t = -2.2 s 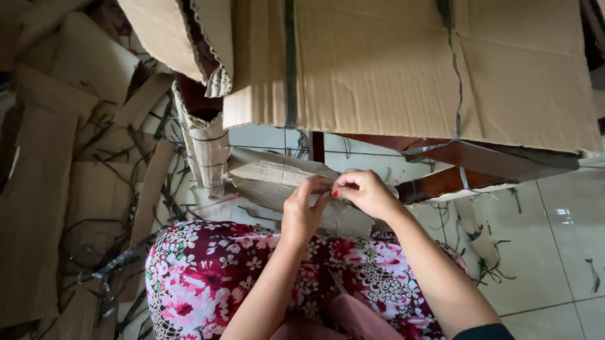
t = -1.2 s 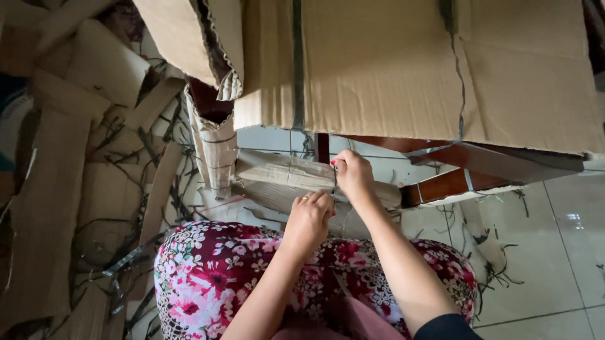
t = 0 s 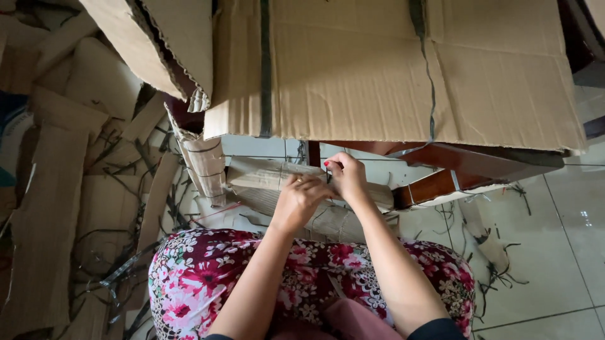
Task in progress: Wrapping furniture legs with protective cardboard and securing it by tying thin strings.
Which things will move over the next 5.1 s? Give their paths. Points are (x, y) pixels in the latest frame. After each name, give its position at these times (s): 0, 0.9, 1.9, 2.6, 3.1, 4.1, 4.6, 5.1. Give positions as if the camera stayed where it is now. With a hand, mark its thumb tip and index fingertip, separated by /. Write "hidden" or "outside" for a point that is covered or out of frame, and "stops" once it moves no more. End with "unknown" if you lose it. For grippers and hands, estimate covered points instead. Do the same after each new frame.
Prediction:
scissors with black and pink handles: (338, 289) (338, 289) (338, 289) (338, 289) (338, 289) (357, 309) (375, 264) (331, 234)
left hand: (329, 195)/(330, 195) (326, 180)/(325, 178) (320, 186)/(314, 164) (327, 180)/(329, 179) (325, 181)/(326, 182) outside (360, 314)/(369, 312) (344, 226)/(333, 252)
right hand: (326, 163)/(327, 163) (333, 168)/(329, 169) (335, 180)/(328, 182) (331, 179)/(325, 179) (330, 183)/(324, 180) (381, 283)/(381, 285) (369, 258)/(378, 258) (350, 232)/(353, 229)

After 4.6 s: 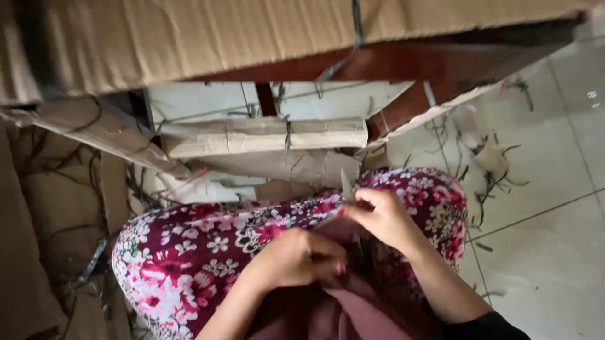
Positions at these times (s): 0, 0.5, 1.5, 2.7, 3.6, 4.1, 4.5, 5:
scissors with black and pink handles: (355, 215) (300, 193) (344, 177) (332, 188) (322, 196) (311, 187) (331, 197) (347, 204)
left hand: (334, 272)/(343, 269) (308, 183)/(301, 212) (286, 157)/(290, 139) (288, 135)/(281, 127) (269, 137)/(263, 135) (269, 145)/(267, 148) (269, 155)/(278, 158) (303, 191)/(298, 187)
right hand: (344, 212)/(354, 210) (312, 189)/(315, 186) (364, 220)/(335, 206) (347, 217)/(331, 214) (351, 226)/(348, 236) (333, 200)/(311, 216) (349, 221)/(349, 226) (356, 226)/(361, 217)

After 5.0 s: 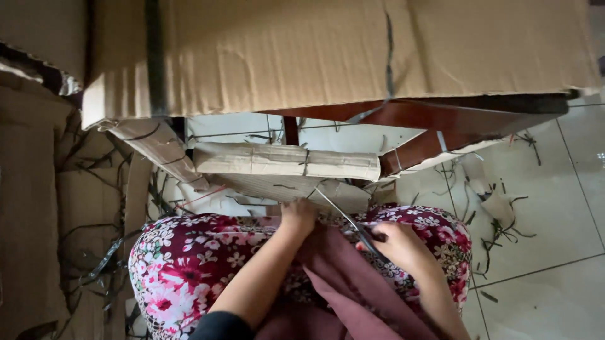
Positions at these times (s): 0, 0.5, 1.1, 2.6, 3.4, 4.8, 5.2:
scissors with black and pink handles: (354, 225) (356, 217) (339, 227) stops
thin black plastic string: hidden hidden hidden (347, 167) (345, 182) (354, 163) (357, 164)
left hand: (311, 209)/(307, 205) (311, 208)/(310, 199) (322, 209)/(333, 202) (341, 202)/(326, 177) (351, 197)/(348, 194) (352, 176)/(349, 159) (347, 179)/(338, 137)
right hand: (362, 247)/(367, 238) (359, 234)/(372, 236) (342, 248)/(342, 242) (343, 180)/(346, 154) (343, 171)/(342, 147) (366, 173)/(363, 180) (361, 165)/(361, 164)

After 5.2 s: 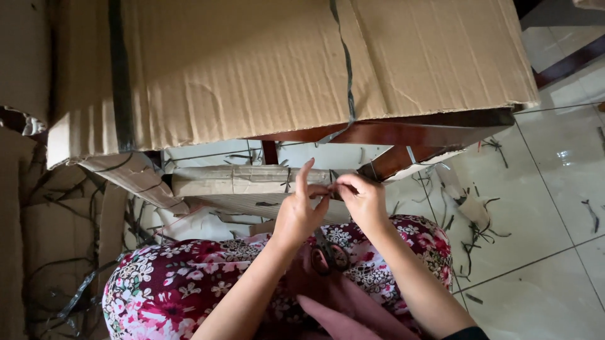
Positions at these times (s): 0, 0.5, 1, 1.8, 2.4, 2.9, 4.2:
thin black plastic string: (332, 186) (331, 189) (329, 191) (326, 176) (332, 173) (329, 169) (331, 178)
left hand: (324, 201)/(312, 161) (328, 200)/(325, 187) (329, 205)/(323, 206) (323, 192)/(327, 186) (327, 182)/(319, 163) (327, 180)/(325, 180) (325, 188)/(311, 142)
right hand: (336, 186)/(336, 185) (334, 191)/(333, 194) (332, 176)/(323, 175) (324, 162)/(318, 165) (339, 165)/(338, 159) (328, 167)/(334, 148) (342, 179)/(337, 182)

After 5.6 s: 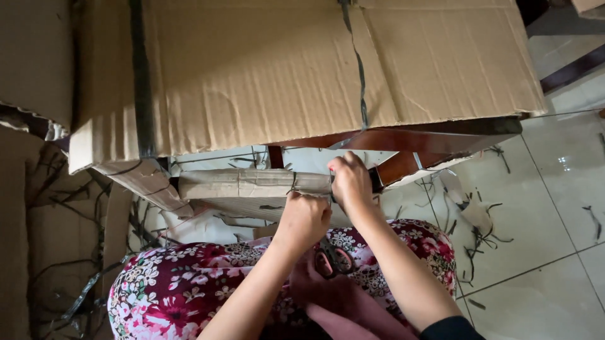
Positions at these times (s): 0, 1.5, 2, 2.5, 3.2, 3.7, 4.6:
scissors with black and pink handles: (328, 251) (360, 248) (347, 241) (344, 230) (344, 235) (338, 225) (311, 234)
thin black plastic string: (332, 187) (327, 193) (324, 189) (323, 189) (319, 186) (319, 186) (314, 189)
left hand: (326, 211)/(323, 214) (319, 192)/(320, 189) (313, 192)/(317, 191) (310, 197)/(314, 196) (311, 207)/(312, 206) (308, 208)/(311, 211) (303, 272)/(306, 273)
right hand: (336, 170)/(333, 168) (403, 285)/(382, 288) (398, 258)/(346, 267) (390, 244)/(340, 255) (370, 243)/(351, 261) (384, 234)/(340, 251) (317, 249)/(329, 245)

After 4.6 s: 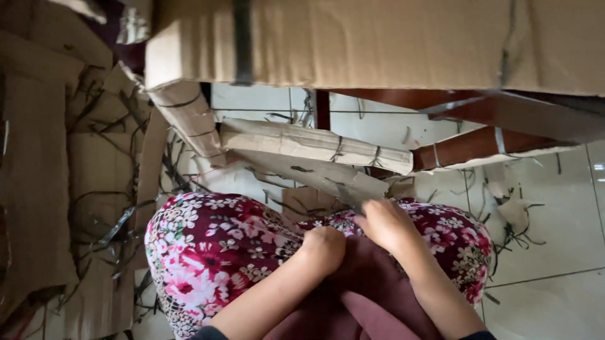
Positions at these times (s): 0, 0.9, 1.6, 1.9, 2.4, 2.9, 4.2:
scissors with black and pink handles: (357, 206) hidden hidden (361, 226) (361, 226) hidden hidden
dark gray plastic string: hidden (324, 171) (350, 183) (357, 193) (358, 185) (324, 187) (288, 153)
left hand: (332, 244)/(334, 245) (328, 243)/(320, 246) (343, 201)/(348, 198) (347, 200)/(345, 196) (344, 196)/(343, 186) (310, 202)/(297, 200) (272, 174)/(260, 157)
right hand: (359, 222)/(370, 221) (325, 201)/(325, 200) (356, 202)/(358, 195) (354, 196)/(354, 191) (382, 180)/(378, 180) (336, 150)/(332, 150) (300, 134)/(301, 123)

